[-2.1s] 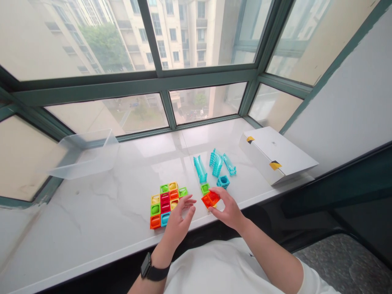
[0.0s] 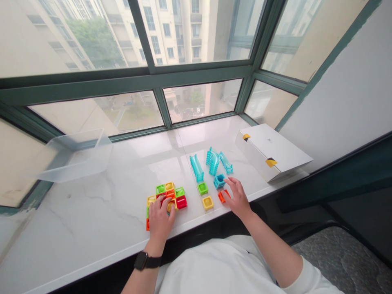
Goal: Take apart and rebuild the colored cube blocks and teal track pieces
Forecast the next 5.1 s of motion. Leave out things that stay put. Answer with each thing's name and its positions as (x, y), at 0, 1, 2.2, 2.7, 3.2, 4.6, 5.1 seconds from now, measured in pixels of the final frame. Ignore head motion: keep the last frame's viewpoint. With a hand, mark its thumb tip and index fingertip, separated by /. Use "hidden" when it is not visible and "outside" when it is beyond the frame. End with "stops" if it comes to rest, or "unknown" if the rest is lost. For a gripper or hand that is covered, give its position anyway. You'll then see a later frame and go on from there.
red cube block: (181, 203) (181, 203) (180, 203) (181, 204) (182, 203) (179, 205) (187, 211)
left hand: (172, 205)/(172, 198) (171, 205)/(172, 199) (169, 207)/(175, 196) (170, 208)/(176, 197) (170, 207)/(176, 197) (179, 210)/(175, 198) (191, 220)/(183, 201)
right hand: (225, 191)/(224, 180) (221, 189)/(217, 180) (183, 209)/(182, 205) (186, 206)/(184, 204) (189, 203)/(187, 205) (185, 208)/(184, 197) (189, 211)/(180, 203)

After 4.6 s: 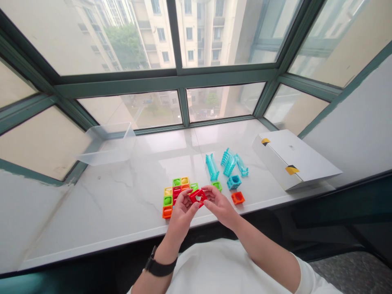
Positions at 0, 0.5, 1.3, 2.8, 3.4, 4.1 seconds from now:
red cube block: (197, 198) (204, 204) (210, 202) (254, 185) (250, 188) (250, 188)
left hand: (197, 201)/(193, 191) (208, 212)/(201, 194) (205, 211)/(206, 206) (192, 199)/(193, 197) (189, 199)/(189, 197) (183, 197)/(183, 196)
right hand: (203, 201)/(202, 190) (206, 205)/(197, 196) (207, 202)/(205, 200) (251, 188)/(255, 177) (248, 191)/(250, 180) (248, 190)/(250, 179)

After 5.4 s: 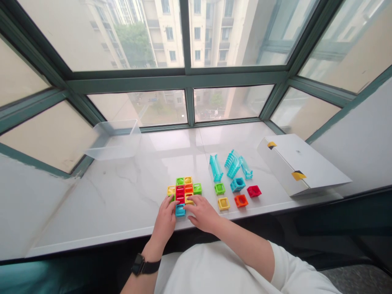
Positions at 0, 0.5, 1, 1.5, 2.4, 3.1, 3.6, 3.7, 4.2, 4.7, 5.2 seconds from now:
teal cube block: (180, 211) (180, 211) (182, 213) (198, 199) (202, 200) (206, 202) (211, 206) (212, 207) (206, 198) (224, 192) (244, 184)
left hand: (173, 209)/(180, 201) (173, 209)/(180, 202) (174, 209)/(180, 202) (178, 206)/(182, 198) (198, 202)/(197, 193) (207, 213)/(202, 196) (209, 217)/(211, 200) (211, 219)/(212, 200) (208, 207)/(200, 190) (222, 198)/(217, 190) (237, 193)/(234, 179)
right hand: (190, 217)/(184, 210) (185, 215)/(183, 211) (186, 220)/(185, 217) (203, 203)/(206, 202) (210, 210)/(211, 190) (213, 203)/(206, 193) (211, 203)/(209, 202) (212, 203)/(210, 203) (213, 202)/(210, 189) (226, 199)/(224, 184) (249, 190)/(246, 178)

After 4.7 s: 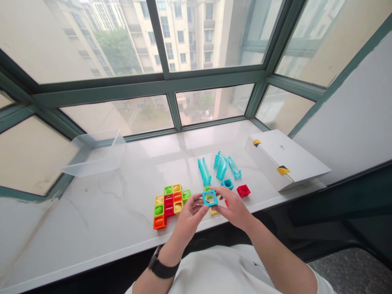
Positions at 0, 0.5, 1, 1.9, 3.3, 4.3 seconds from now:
teal cube block: (210, 198) (231, 186) (232, 180) (229, 181) stops
left hand: (207, 205)/(203, 196) (225, 196)/(221, 182) (226, 190)/(223, 174) (225, 190)/(224, 178) (165, 203)/(165, 198) (178, 201)/(177, 190)
right hand: (212, 205)/(209, 189) (236, 191)/(233, 180) (236, 185)/(234, 174) (233, 184)/(229, 174) (236, 184)/(237, 170) (187, 200)/(183, 192)

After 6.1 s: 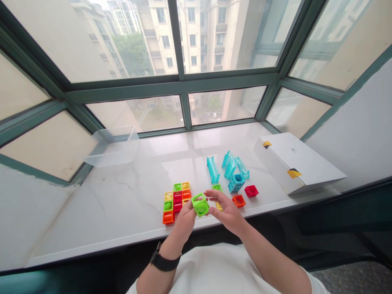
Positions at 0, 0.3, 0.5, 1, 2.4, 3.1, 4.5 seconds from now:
green cube block: (200, 205) (201, 208) (206, 199) (205, 200) (220, 192) (216, 187) (217, 186)
right hand: (208, 209)/(206, 193) (206, 216)/(204, 195) (209, 209)/(210, 190) (212, 206)/(210, 190) (224, 199)/(218, 188) (221, 192)/(214, 181) (220, 191)/(213, 182)

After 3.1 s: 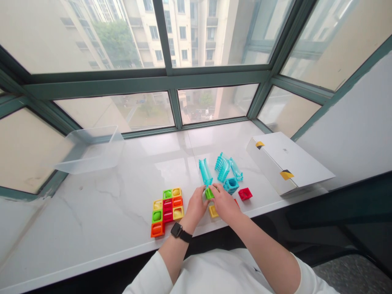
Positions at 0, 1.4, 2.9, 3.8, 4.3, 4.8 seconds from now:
yellow cube block: (178, 213) (178, 213) (178, 213) (183, 213) (187, 212) (205, 199)
left hand: (208, 199)/(207, 186) (210, 198)/(209, 191) (171, 203)/(170, 196) (176, 202)/(174, 197) (176, 203)/(174, 197) (183, 208)/(180, 195)
right hand: (214, 198)/(207, 186) (214, 197)/(206, 186) (212, 197)/(207, 185) (188, 220)/(185, 215) (195, 216)/(191, 216) (208, 208)/(213, 203)

